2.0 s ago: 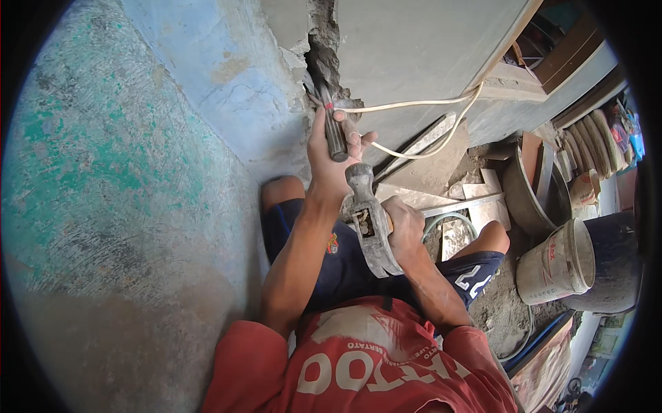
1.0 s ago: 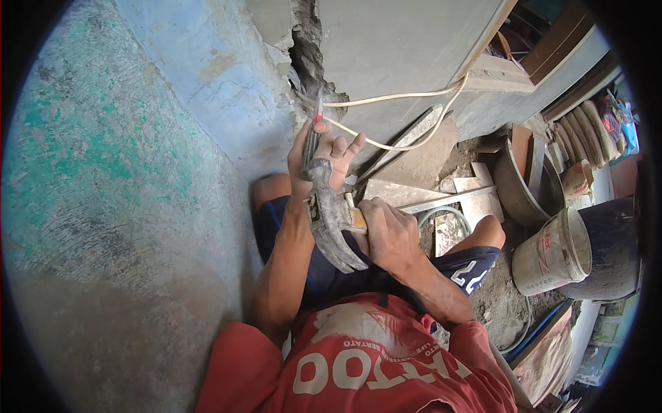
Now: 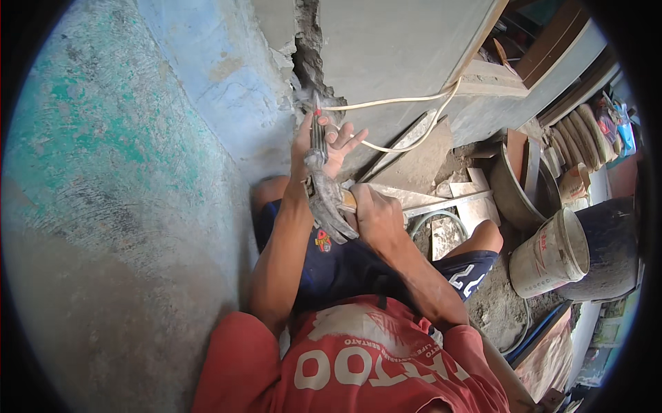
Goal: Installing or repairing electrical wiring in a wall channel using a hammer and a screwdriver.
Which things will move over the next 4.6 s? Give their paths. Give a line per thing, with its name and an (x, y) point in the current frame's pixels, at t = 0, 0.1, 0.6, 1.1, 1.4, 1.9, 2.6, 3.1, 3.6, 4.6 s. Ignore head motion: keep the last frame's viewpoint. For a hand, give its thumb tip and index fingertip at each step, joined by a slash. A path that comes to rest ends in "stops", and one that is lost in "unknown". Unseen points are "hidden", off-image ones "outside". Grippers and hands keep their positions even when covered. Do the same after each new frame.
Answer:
claw hammer with wooden handle: (331, 198) (320, 250) (319, 198) (315, 185) (329, 181) (380, 240) (308, 202) (306, 196) (328, 185) (333, 261)
screwdriver with black and red handle: (318, 128) (311, 129) (308, 128) (306, 119) (307, 117) (334, 146) (304, 127) (302, 125) (311, 119) (305, 125)
left hand: (313, 117)/(322, 125) (312, 115)/(316, 122) (308, 110)/(308, 117) (312, 103)/(310, 109) (305, 101)/(308, 109) (319, 129)/(343, 138) (309, 113)/(313, 118) (308, 114)/(309, 119) (311, 112)/(317, 118) (303, 105)/(312, 117)
right hand: (341, 226)/(353, 214) (335, 235)/(349, 228) (343, 207)/(349, 197) (341, 192)/(347, 182) (344, 198)/(353, 185) (365, 239)/(382, 223) (330, 218)/(344, 198) (333, 211)/(340, 191) (338, 197)/(349, 187) (339, 244)/(349, 224)

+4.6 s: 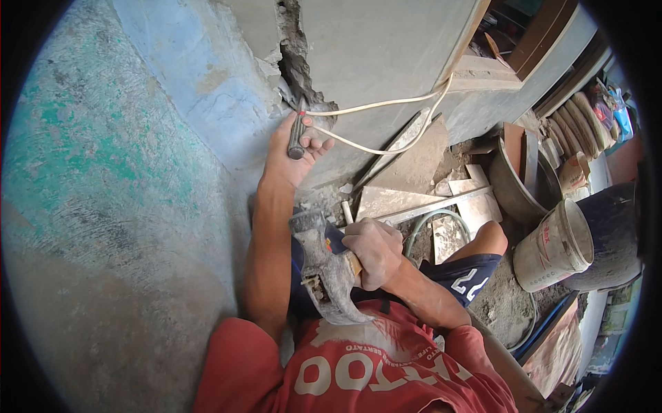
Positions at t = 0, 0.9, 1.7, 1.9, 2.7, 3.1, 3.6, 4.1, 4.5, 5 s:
claw hammer with wooden handle: (331, 268) (328, 265) (328, 190) (336, 186) (330, 227) (325, 197) (339, 201) (345, 194) (393, 213) (417, 217)
screwdriver with black and red handle: (298, 131) (299, 130) (300, 131) (303, 129) (307, 131) (306, 135) (312, 136) (311, 128) (331, 130) (365, 238)
left hand: (295, 111)/(305, 123) (300, 112)/(307, 121) (295, 109)/(305, 116) (300, 108)/(311, 118) (297, 109)/(312, 122) (294, 111)/(312, 123) (298, 114)/(318, 126) (293, 111)/(318, 125) (313, 127)/(343, 128) (370, 243)/(357, 246)
right hand: (337, 251)/(346, 230) (328, 219)/(338, 213) (342, 195)/(348, 186) (341, 194)/(351, 186) (336, 212)/(348, 206) (334, 202)/(344, 197) (345, 207)/(351, 199) (350, 204)/(357, 191) (382, 210)/(389, 210) (411, 219)/(414, 226)

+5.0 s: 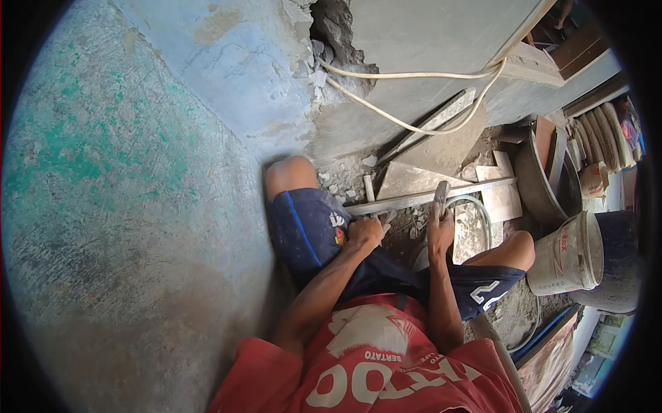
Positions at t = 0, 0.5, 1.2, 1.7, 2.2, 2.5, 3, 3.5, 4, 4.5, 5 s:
claw hammer with wooden handle: (441, 201) hidden hidden (399, 244) (399, 244) (399, 244) (399, 244) (399, 244) (399, 244) (416, 230) (470, 222)
screwdriver with black and red handle: (385, 218) hidden hidden hidden hidden hidden (377, 223) (375, 225) (409, 193) (370, 137) (331, 98)
left hand: (390, 225)/(375, 226) (367, 228)/(365, 222) (372, 232)/(369, 227) (374, 226)/(370, 227) (372, 223)/(369, 223) (377, 228)/(373, 228) (376, 228)/(371, 228) (379, 229)/(376, 226) (404, 195)/(411, 195) (363, 119)/(385, 115) (328, 75)/(351, 78)
right hand: (436, 204)/(437, 211) (392, 158)/(392, 151) (330, 100)/(328, 76) (334, 119)/(332, 85) (349, 148)/(347, 136) (327, 91)/(316, 55) (339, 105)/(330, 84) (460, 149)/(463, 150) (423, 225)/(431, 230) (415, 219)/(413, 227) (458, 222)/(454, 214)

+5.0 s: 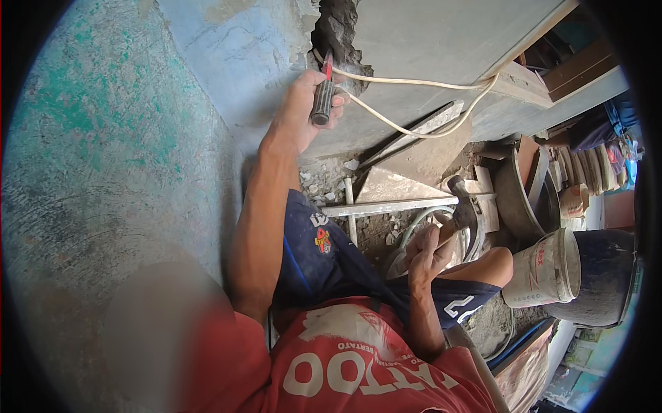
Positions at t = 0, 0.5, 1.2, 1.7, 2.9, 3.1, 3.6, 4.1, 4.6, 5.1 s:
claw hammer with wooden handle: (457, 219) (308, 218) (337, 184) (353, 165) (346, 158) (352, 155) (380, 187) (358, 155) (354, 193) (347, 156)
screwdriver with black and red handle: (324, 93) (322, 91) (328, 82) (329, 77) (332, 73) (332, 74) (330, 86) (329, 83) (323, 76) (330, 73)
left hand: (324, 70)/(345, 76) (326, 67)/(341, 73) (331, 57)/(344, 64) (331, 57)/(346, 61) (329, 50)/(340, 59) (329, 50)/(340, 59) (328, 64)/(342, 75) (322, 58)/(339, 73) (319, 60)/(332, 76) (323, 53)/(338, 64)
right hand: (437, 227)/(434, 219) (337, 201)/(351, 185) (349, 175)/(362, 168) (355, 164)/(366, 158) (349, 168)/(366, 151) (353, 167)/(365, 149) (369, 194)/(379, 174) (355, 178)/(369, 158) (352, 195)/(367, 175) (345, 177)/(362, 159)

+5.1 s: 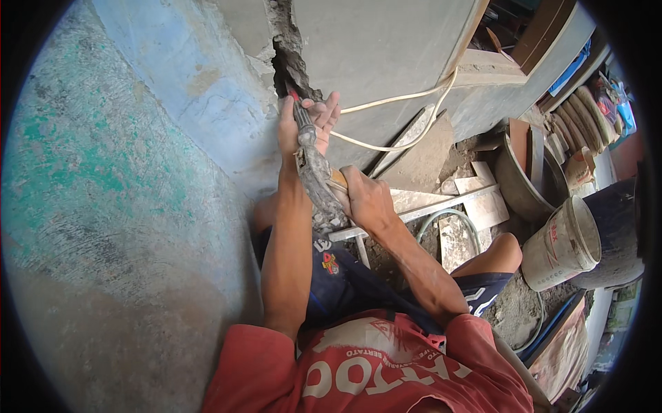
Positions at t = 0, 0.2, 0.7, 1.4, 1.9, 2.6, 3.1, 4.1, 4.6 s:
claw hammer with wooden handle: (323, 179) (395, 230) (454, 230) (442, 255) hidden hidden hidden hidden hidden
screwdriver with black and red handle: (300, 112) (322, 146) (396, 256) hidden hidden hidden hidden hidden hidden
white electrical cable with plug: (398, 149) (398, 149) (398, 149) (428, 94) (397, 95) (536, 209) (483, 273) (427, 262) (380, 302)
left hand: (292, 95)/(304, 103) (309, 134)/(334, 144) (394, 262)/(379, 259) (385, 259)/(386, 247) (366, 241)/(361, 234) (524, 177)/(529, 138) (452, 259)/(459, 232) (400, 182)/(389, 167) (329, 228)/(289, 214)
right hand: (333, 198)/(344, 179) (385, 230)/(399, 211) (444, 234)/(444, 240) (469, 41)/(470, 43) (427, 29)/(428, 24) (591, 144)/(598, 110) (521, 178)/(536, 171) (446, 236)/(432, 257) (442, 171)/(460, 163)

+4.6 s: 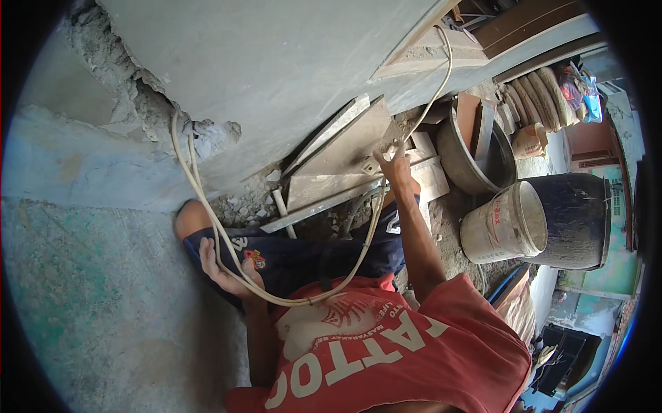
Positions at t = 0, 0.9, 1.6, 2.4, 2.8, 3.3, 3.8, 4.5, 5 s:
white electrical cable with plug: (316, 299) (304, 309) (320, 292) (297, 272) (311, 269) (276, 253) (284, 271) (280, 287) (263, 249)
left hand: (250, 261)/(208, 247) (212, 236)/(201, 225) (233, 196)/(228, 191) (203, 128)/(196, 113) (199, 111)/(203, 104) (191, 201)/(161, 189) (190, 207)/(204, 197) (192, 139)/(200, 136) (189, 163)/(195, 154)
right hand: (377, 154)/(398, 144) (282, 207)/(284, 178) (380, 184)/(375, 169) (352, 190)/(358, 164) (251, 218)/(238, 200) (193, 177)/(196, 187) (272, 208)/(276, 203) (342, 206)/(325, 199) (258, 184)/(226, 167)

